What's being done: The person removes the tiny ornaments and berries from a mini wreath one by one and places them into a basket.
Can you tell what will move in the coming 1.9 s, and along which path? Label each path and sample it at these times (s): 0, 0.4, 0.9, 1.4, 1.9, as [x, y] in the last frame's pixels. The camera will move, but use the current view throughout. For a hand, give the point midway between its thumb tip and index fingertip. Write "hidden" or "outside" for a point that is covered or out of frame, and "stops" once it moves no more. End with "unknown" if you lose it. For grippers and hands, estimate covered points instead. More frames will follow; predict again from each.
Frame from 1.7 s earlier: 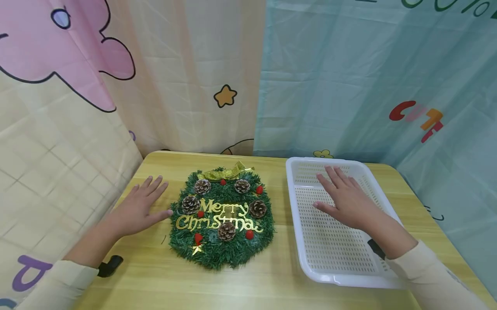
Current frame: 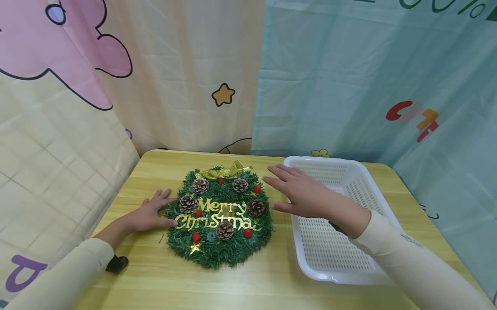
right hand: [265, 193] [256, 189] [238, 182] [233, 174] [228, 172]

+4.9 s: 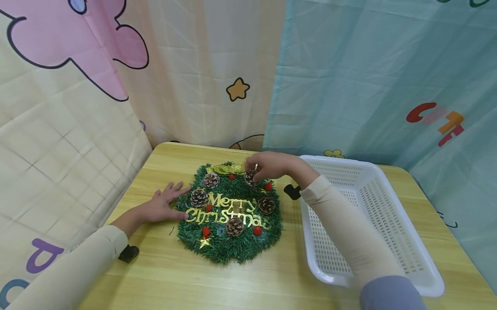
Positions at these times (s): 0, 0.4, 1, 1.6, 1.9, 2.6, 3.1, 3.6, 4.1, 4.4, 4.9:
small brown pine cone: [252, 177] [258, 175] [269, 177] [285, 175] [294, 175] [314, 182] [317, 185] stops
right hand: [248, 178] [254, 176] [266, 179] [282, 175] [292, 175] [312, 183] [314, 185] [313, 186] [314, 187] [315, 186] [315, 183]

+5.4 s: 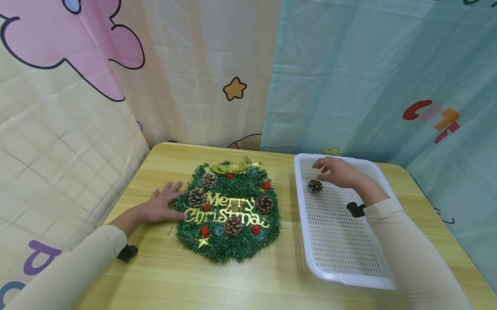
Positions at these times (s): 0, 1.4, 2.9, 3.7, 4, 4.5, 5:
right hand: [314, 174] [285, 182] [252, 190] [250, 194] [248, 195] [246, 197] [248, 200]

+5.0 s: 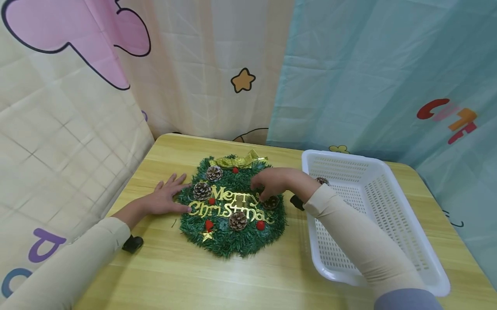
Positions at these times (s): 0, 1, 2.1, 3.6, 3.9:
small brown pine cone: [270, 201] [269, 202] [269, 195] [314, 182] [325, 184]
right hand: [253, 196] [260, 203] [262, 198] [310, 184] [320, 185]

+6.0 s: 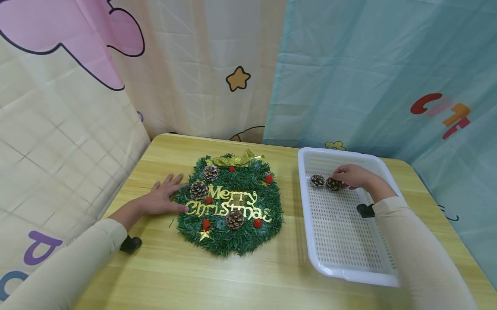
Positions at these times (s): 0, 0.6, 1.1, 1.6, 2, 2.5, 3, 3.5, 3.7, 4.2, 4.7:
right hand: [332, 178] [333, 177] [335, 167] [330, 160] [321, 157] [299, 163] [271, 176] [246, 189] [236, 193] [229, 206] [227, 212]

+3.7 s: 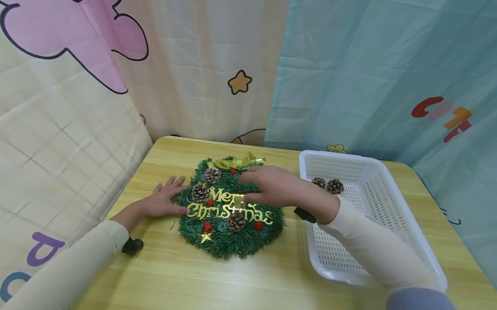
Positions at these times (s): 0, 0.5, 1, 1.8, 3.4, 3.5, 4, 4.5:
small brown pine cone: [236, 221] [236, 221] [236, 221] [236, 220] [236, 220] [236, 220] [236, 220] [241, 211]
right hand: [237, 195] [230, 208] [228, 214] [229, 224] [231, 225] [231, 225] [232, 224] [236, 218]

